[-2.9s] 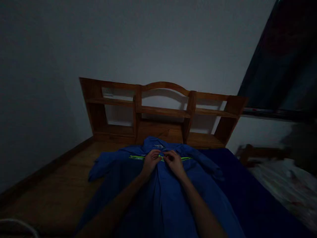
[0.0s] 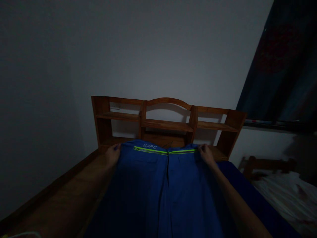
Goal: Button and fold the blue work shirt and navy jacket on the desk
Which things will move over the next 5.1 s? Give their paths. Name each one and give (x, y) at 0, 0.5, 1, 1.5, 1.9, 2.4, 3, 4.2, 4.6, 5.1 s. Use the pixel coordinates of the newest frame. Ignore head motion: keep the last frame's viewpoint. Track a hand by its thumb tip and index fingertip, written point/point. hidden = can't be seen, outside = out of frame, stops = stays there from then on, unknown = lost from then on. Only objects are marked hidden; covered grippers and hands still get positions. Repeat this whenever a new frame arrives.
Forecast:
right hand: (200, 149)/(200, 148) (179, 175)/(173, 173) (177, 183)/(172, 185) (177, 181)/(172, 181) (177, 184)/(170, 186) unknown

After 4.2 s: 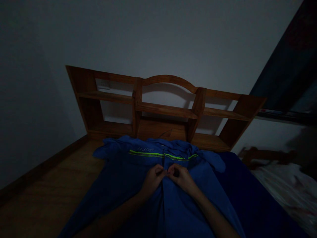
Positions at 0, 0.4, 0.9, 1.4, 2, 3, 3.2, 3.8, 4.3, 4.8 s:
blue work shirt with neon stripes: (161, 190) (162, 190) (161, 190) (163, 191) (162, 191) (161, 220) (160, 227) (163, 227) (161, 215) (160, 214)
left hand: (166, 171)/(165, 173) (164, 173)/(164, 167) (166, 172)/(166, 166) (170, 175)/(168, 169) (167, 176)/(168, 173) (162, 227)/(166, 221) (164, 230)/(164, 226) (169, 224)/(172, 226) (173, 225)/(173, 227) (173, 224)/(170, 231)
right hand: (168, 174)/(169, 172) (168, 175)/(169, 173) (169, 172)/(170, 172) (169, 172)/(170, 174) (171, 172)/(169, 173) (179, 233)/(172, 234) (179, 237)/(171, 232) outside/(176, 232) (178, 228)/(177, 224) (177, 228)/(176, 224)

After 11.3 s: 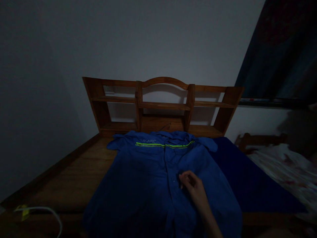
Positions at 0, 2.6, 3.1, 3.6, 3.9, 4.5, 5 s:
right hand: (182, 175)/(182, 179) (225, 178)/(223, 179) (206, 163)/(205, 153) (178, 181)/(171, 180) (178, 178)/(174, 172) (173, 177)/(169, 176) (172, 178)/(171, 177)

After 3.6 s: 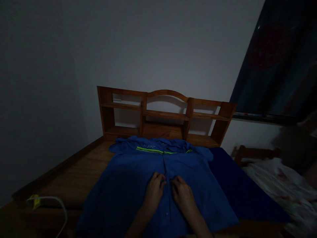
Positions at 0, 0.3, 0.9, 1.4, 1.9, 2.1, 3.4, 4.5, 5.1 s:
left hand: (164, 182)/(167, 180) (164, 179)/(165, 179) (164, 183)/(167, 180) (166, 178)/(166, 180) (164, 180)/(164, 178) (164, 181)/(164, 178) (166, 180)/(165, 177) (167, 183)/(168, 178) (158, 198)/(160, 199)
right hand: (175, 184)/(169, 183) (175, 181)/(171, 176) (170, 179)/(167, 179) (170, 180)/(169, 180) (169, 182)/(168, 180) (169, 180)/(168, 181) (171, 178)/(170, 180) (177, 175)/(174, 180) (169, 232)/(173, 212)

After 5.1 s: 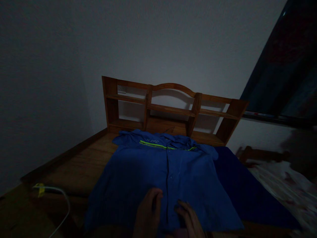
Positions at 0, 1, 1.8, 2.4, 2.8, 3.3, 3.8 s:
right hand: (171, 228)/(176, 208) (189, 218)/(188, 213) (187, 223)/(181, 217) (185, 218)/(178, 217) (179, 218)/(178, 221) (181, 221)/(178, 219) (179, 220)/(175, 218)

